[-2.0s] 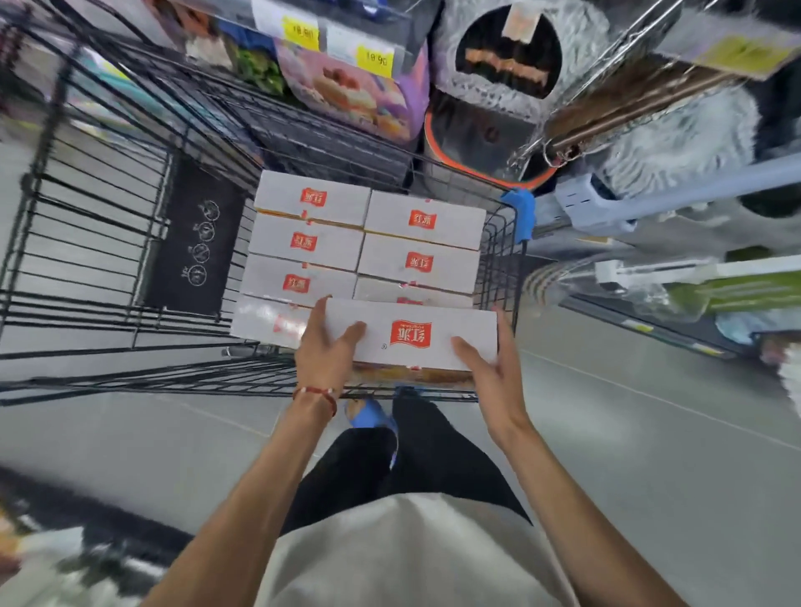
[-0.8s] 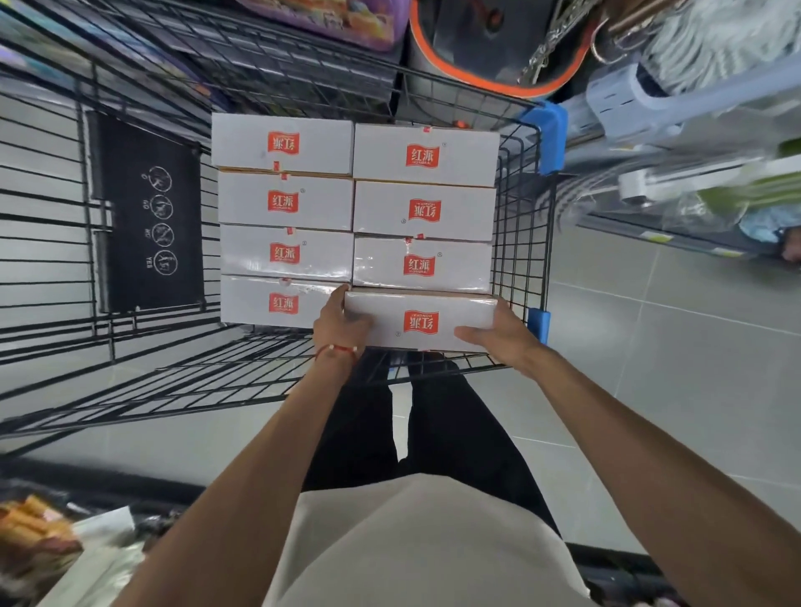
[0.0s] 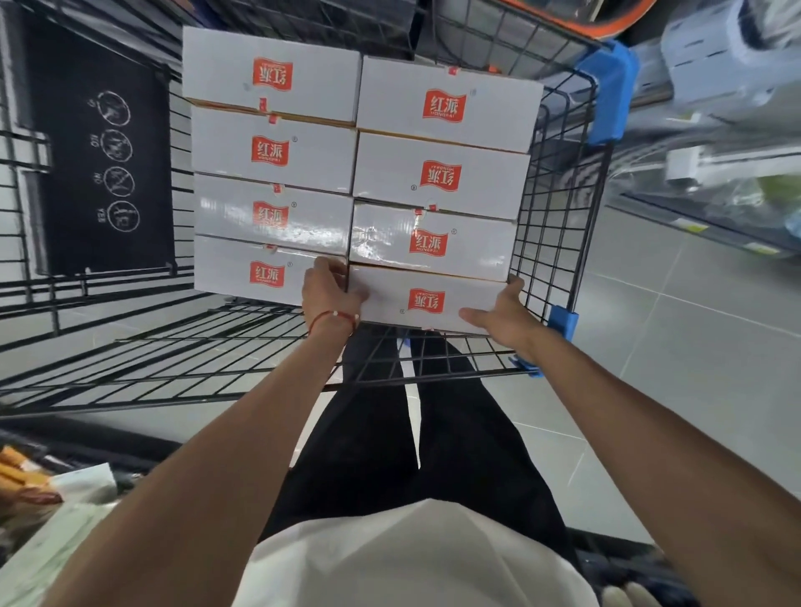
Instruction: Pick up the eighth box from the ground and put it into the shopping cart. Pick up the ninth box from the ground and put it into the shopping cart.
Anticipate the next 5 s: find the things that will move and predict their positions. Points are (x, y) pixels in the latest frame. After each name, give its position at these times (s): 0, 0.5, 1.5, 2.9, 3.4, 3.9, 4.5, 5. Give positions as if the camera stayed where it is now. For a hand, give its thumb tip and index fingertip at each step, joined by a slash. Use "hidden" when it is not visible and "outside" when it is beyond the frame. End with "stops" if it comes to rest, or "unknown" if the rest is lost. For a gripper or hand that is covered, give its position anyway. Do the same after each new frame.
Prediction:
white and yellow snack box: (425, 300) (424, 307) (576, 543) hidden hidden hidden hidden hidden
left hand: (366, 291)/(345, 271) (337, 288)/(344, 271) (690, 563)/(720, 573) outside outside outside outside outside
right hand: (463, 314)/(498, 282) (475, 313)/(502, 276) outside outside outside outside outside outside

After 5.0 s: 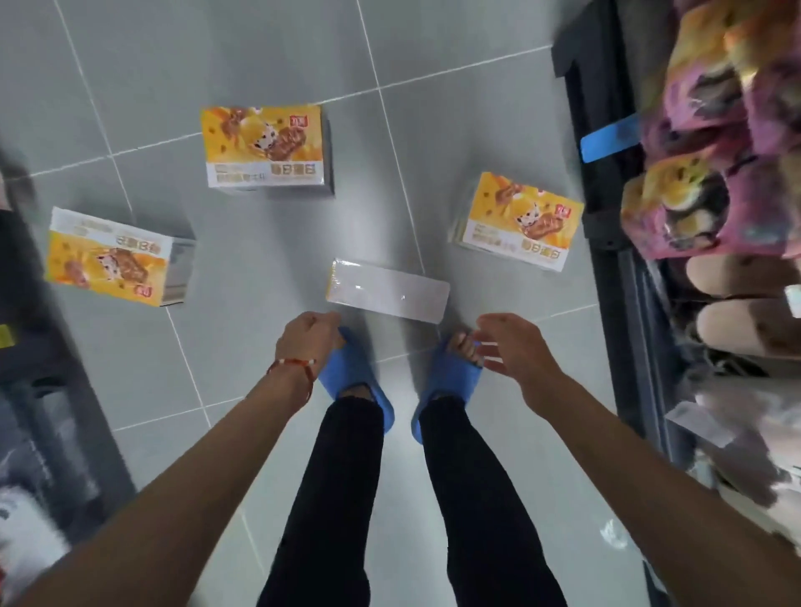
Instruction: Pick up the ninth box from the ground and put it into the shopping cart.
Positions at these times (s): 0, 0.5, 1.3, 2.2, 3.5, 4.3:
white and yellow snack box: (388, 290) (390, 292) (343, 293) hidden hidden outside
left hand: (337, 321)/(341, 329) (355, 244)/(356, 262) (216, 307)/(249, 268) unknown
right hand: (483, 329)/(477, 337) (435, 266)/(423, 286) (436, 312)/(436, 273) unknown

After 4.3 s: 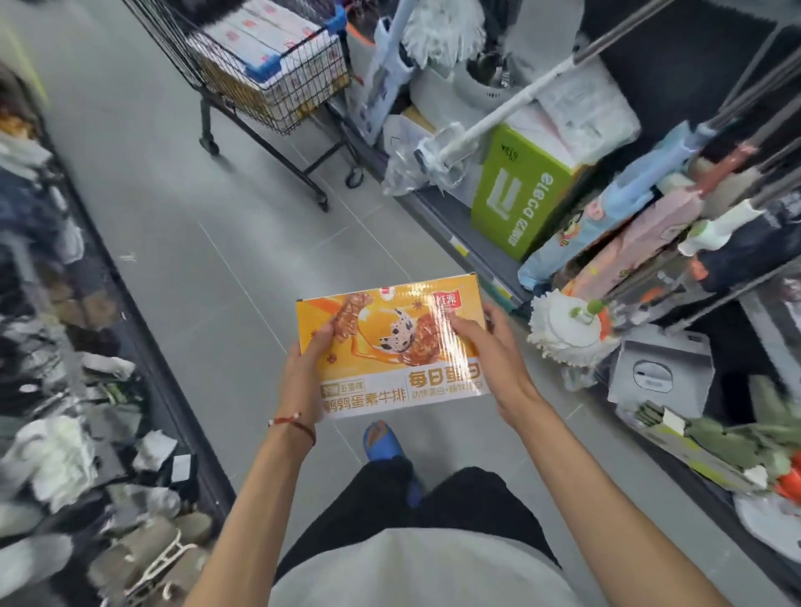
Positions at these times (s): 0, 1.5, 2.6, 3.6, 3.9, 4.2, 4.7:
white and yellow snack box: (394, 345) (216, 89) (262, 28) (296, 38) (288, 28) (288, 19) (288, 19)
left hand: (332, 327)/(343, 338) outside outside outside outside outside outside
right hand: (453, 319)/(466, 300) outside outside outside outside outside outside

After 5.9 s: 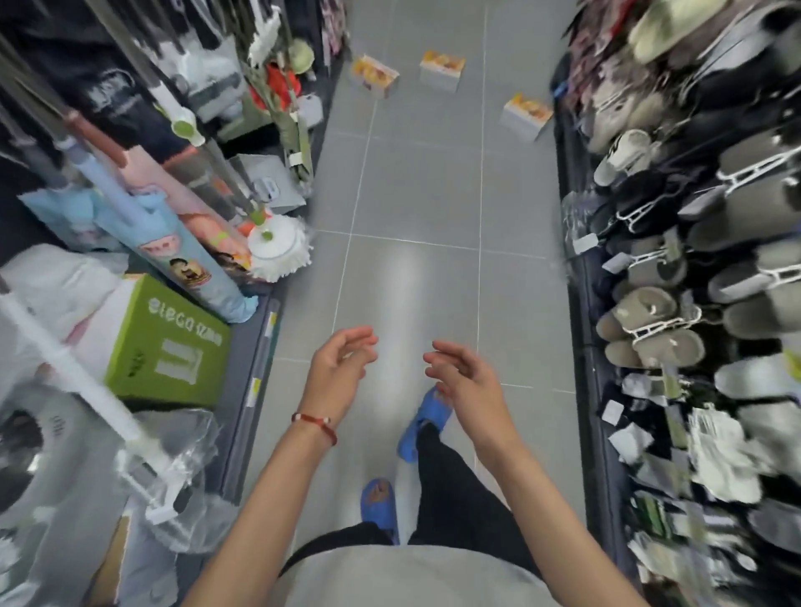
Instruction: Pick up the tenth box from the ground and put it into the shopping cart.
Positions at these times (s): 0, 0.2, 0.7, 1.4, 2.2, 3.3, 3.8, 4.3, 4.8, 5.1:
white and yellow snack box: (442, 69) (442, 69) (442, 69) (442, 69) (442, 69) (442, 69) (442, 71) (445, 49) outside outside
left hand: (373, 353)/(375, 332) (402, 267)/(405, 250) (430, 99)/(433, 89) outside outside (428, 37)/(430, 35) (429, 52)/(426, 63) (433, 24)/(429, 48) outside outside
right hand: (437, 367)/(431, 348) (462, 276)/(458, 260) (481, 95)/(475, 88) outside outside (468, 35)/(467, 33) (459, 60)/(455, 71) (462, 36)/(461, 43) outside outside

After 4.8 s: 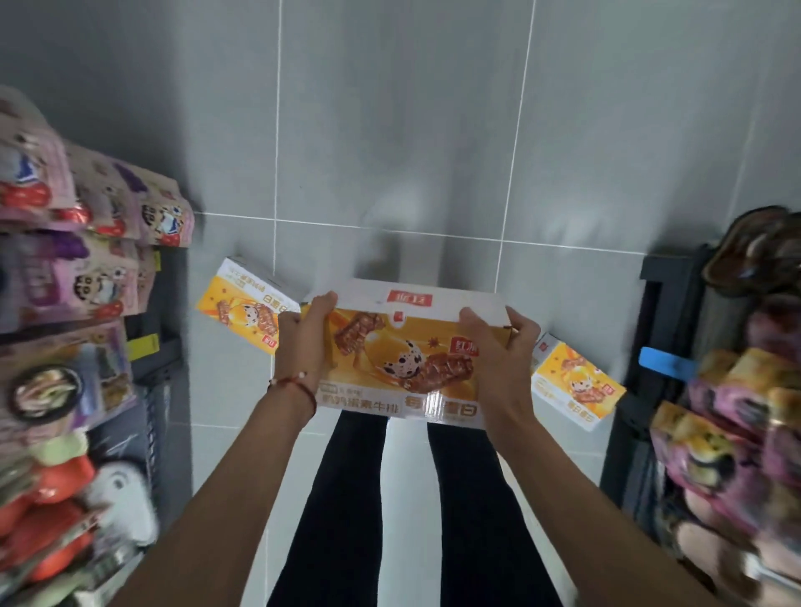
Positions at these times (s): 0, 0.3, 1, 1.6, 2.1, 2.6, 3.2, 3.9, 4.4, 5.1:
white and yellow snack box: (407, 354) (374, 435) outside outside outside outside outside outside outside outside
left hand: (337, 293)/(331, 314) (246, 391)/(265, 391) outside outside outside outside outside outside outside outside
right hand: (467, 314)/(497, 309) (461, 415)/(506, 352) outside outside outside outside outside outside outside outside

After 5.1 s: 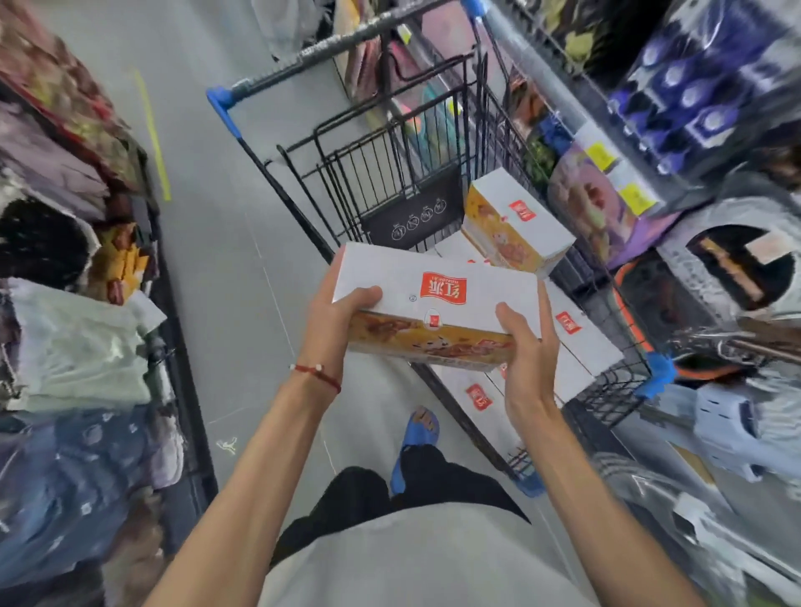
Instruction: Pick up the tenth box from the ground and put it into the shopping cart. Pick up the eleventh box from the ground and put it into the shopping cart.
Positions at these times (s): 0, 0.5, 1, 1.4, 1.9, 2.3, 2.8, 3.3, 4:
white and yellow snack box: (436, 304) (480, 246) (483, 248) (483, 246) (482, 252) (481, 248) (482, 246) (482, 246) hidden
left hand: (379, 293)/(368, 258) (455, 204)/(448, 188) (461, 212)/(468, 197) (463, 213)/(472, 196) (461, 218)/(474, 199) (461, 221)/(466, 198) (456, 240)/(466, 219) (477, 440)/(500, 427) outside
right hand: (497, 309)/(529, 277) (527, 247)/(566, 246) (503, 252)/(544, 261) (491, 254)/(538, 258) (488, 264)/(538, 260) (491, 260)/(531, 266) (494, 307)/(516, 306) (467, 560)/(493, 568) outside

